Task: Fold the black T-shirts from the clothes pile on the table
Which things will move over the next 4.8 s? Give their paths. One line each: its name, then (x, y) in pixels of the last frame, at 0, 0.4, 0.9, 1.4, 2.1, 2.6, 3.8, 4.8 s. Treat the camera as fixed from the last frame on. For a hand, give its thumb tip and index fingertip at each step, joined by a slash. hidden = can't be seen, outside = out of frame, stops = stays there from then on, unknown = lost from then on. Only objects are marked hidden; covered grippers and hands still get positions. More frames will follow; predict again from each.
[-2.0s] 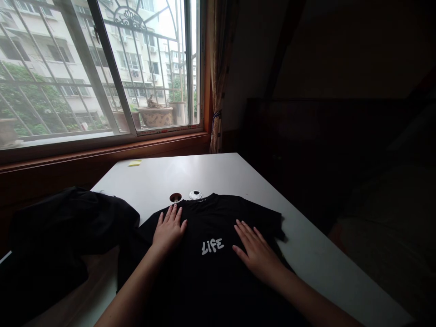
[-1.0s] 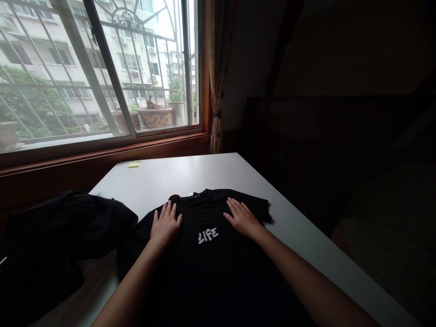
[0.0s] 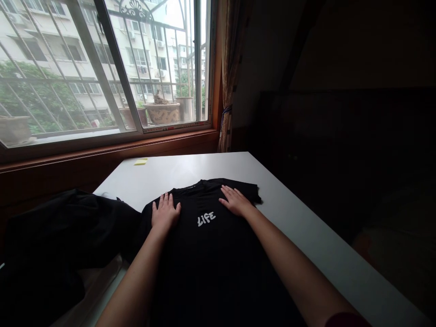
black T-shirt with white LIFE print: (211, 250) (211, 250) (216, 255) (223, 257) (239, 257) (245, 261) (239, 260) (232, 252)
right hand: (220, 199)/(220, 189) (223, 204)/(223, 192) (272, 271)/(269, 244) (277, 259)/(271, 233) (283, 227)/(272, 211) (314, 248)/(310, 236) (257, 203)/(256, 195) (274, 194)/(272, 190)

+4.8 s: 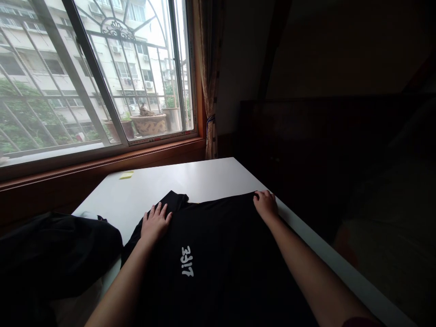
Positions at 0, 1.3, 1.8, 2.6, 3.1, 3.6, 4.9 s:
left hand: (170, 214)/(166, 205) (170, 214)/(166, 205) (171, 207)/(166, 206) (189, 202)/(188, 203) (185, 200)/(185, 202) (189, 201)/(194, 201) (218, 210)/(217, 201)

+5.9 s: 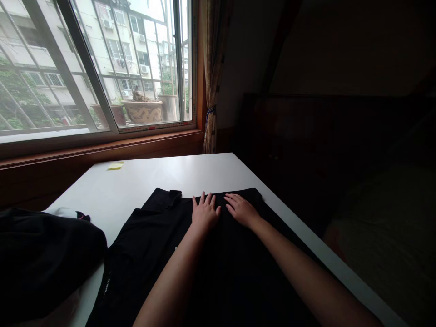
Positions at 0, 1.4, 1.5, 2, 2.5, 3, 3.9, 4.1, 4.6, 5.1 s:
black T-shirt with white LIFE print: (215, 256) (216, 259) (215, 259) (216, 261) (214, 263) (220, 263) (221, 272) (220, 270) (217, 265) (220, 269)
left hand: (221, 207)/(217, 196) (220, 207)/(216, 196) (221, 207)/(216, 196) (220, 207)/(215, 196) (220, 206)/(215, 194) (187, 223)/(186, 208) (183, 291)/(187, 260) (182, 294)/(187, 263) (156, 274)/(153, 246) (168, 282)/(170, 254)
right hand: (228, 204)/(223, 197) (274, 208)/(272, 202) (277, 209)/(274, 202) (251, 240)/(244, 223) (285, 231)/(282, 216) (262, 253)/(257, 230) (218, 316)/(213, 266) (269, 272)/(264, 243) (299, 262)/(295, 238) (180, 299)/(176, 261)

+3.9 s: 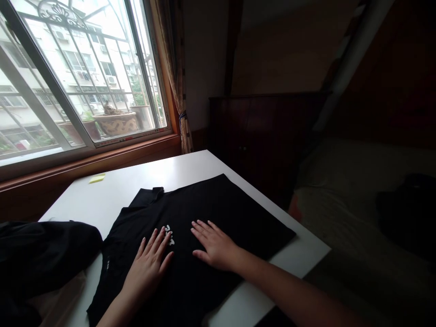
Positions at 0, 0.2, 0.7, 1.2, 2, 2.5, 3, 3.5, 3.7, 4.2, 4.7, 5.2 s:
left hand: (170, 253)/(171, 232) (170, 256)/(171, 234) (148, 249)/(143, 231) (158, 251)/(158, 232) (159, 251)/(156, 232) (158, 251)/(157, 230) (159, 251)/(157, 229) (158, 251)/(158, 230) (158, 251)/(157, 230) (158, 251)/(157, 229) (146, 203)/(149, 197) (147, 195)/(148, 193)
right hand: (193, 255)/(190, 230) (229, 225)/(228, 209) (250, 215)/(249, 202) (166, 253)/(161, 232) (231, 195)/(231, 186) (181, 225)/(175, 210) (196, 196)/(195, 187) (210, 184)/(211, 178) (211, 183)/(212, 177) (216, 180)/(216, 176) stops

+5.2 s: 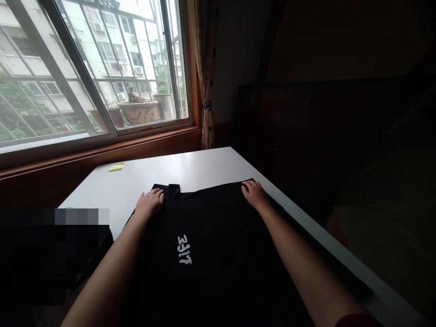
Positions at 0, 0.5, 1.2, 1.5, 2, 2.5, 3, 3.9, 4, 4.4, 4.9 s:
left hand: (163, 195)/(164, 191) (166, 194)/(162, 189) (182, 198)/(180, 185) (164, 196)/(164, 197) (171, 198)/(168, 190) (177, 198)/(175, 188) (171, 192)/(171, 185) (181, 236)/(182, 217) (174, 245)/(175, 225) (169, 249)/(167, 228) (169, 245)/(167, 226)
right hand: (243, 186)/(241, 182) (243, 186)/(241, 183) (243, 187)/(241, 186) (243, 187)/(241, 186) (244, 187)/(242, 187) (243, 187)/(241, 186) (243, 187)/(241, 186) (242, 189)/(238, 188) (230, 194)/(226, 189) (195, 249)/(192, 226) (251, 214)/(250, 202)

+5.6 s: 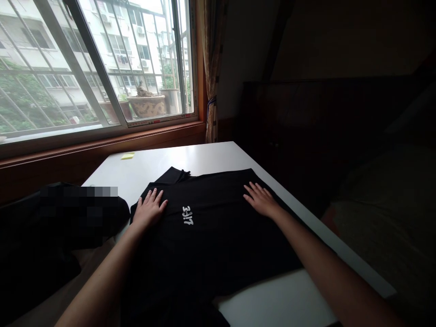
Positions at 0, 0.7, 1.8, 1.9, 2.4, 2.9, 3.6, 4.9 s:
black T-shirt with white LIFE print: (215, 219) (210, 211) (209, 214) (210, 214) (210, 215) (211, 214) stops
left hand: (166, 201)/(162, 191) (165, 193)/(161, 183) (160, 239)/(165, 221) (160, 239)/(165, 222) (160, 240)/(165, 222) (160, 243)/(166, 224) unknown
right hand: (245, 195)/(245, 186) (242, 189)/(242, 181) outside outside (195, 301)/(178, 294) (219, 235)/(213, 217) (264, 212)/(263, 199) (256, 192)/(253, 182)

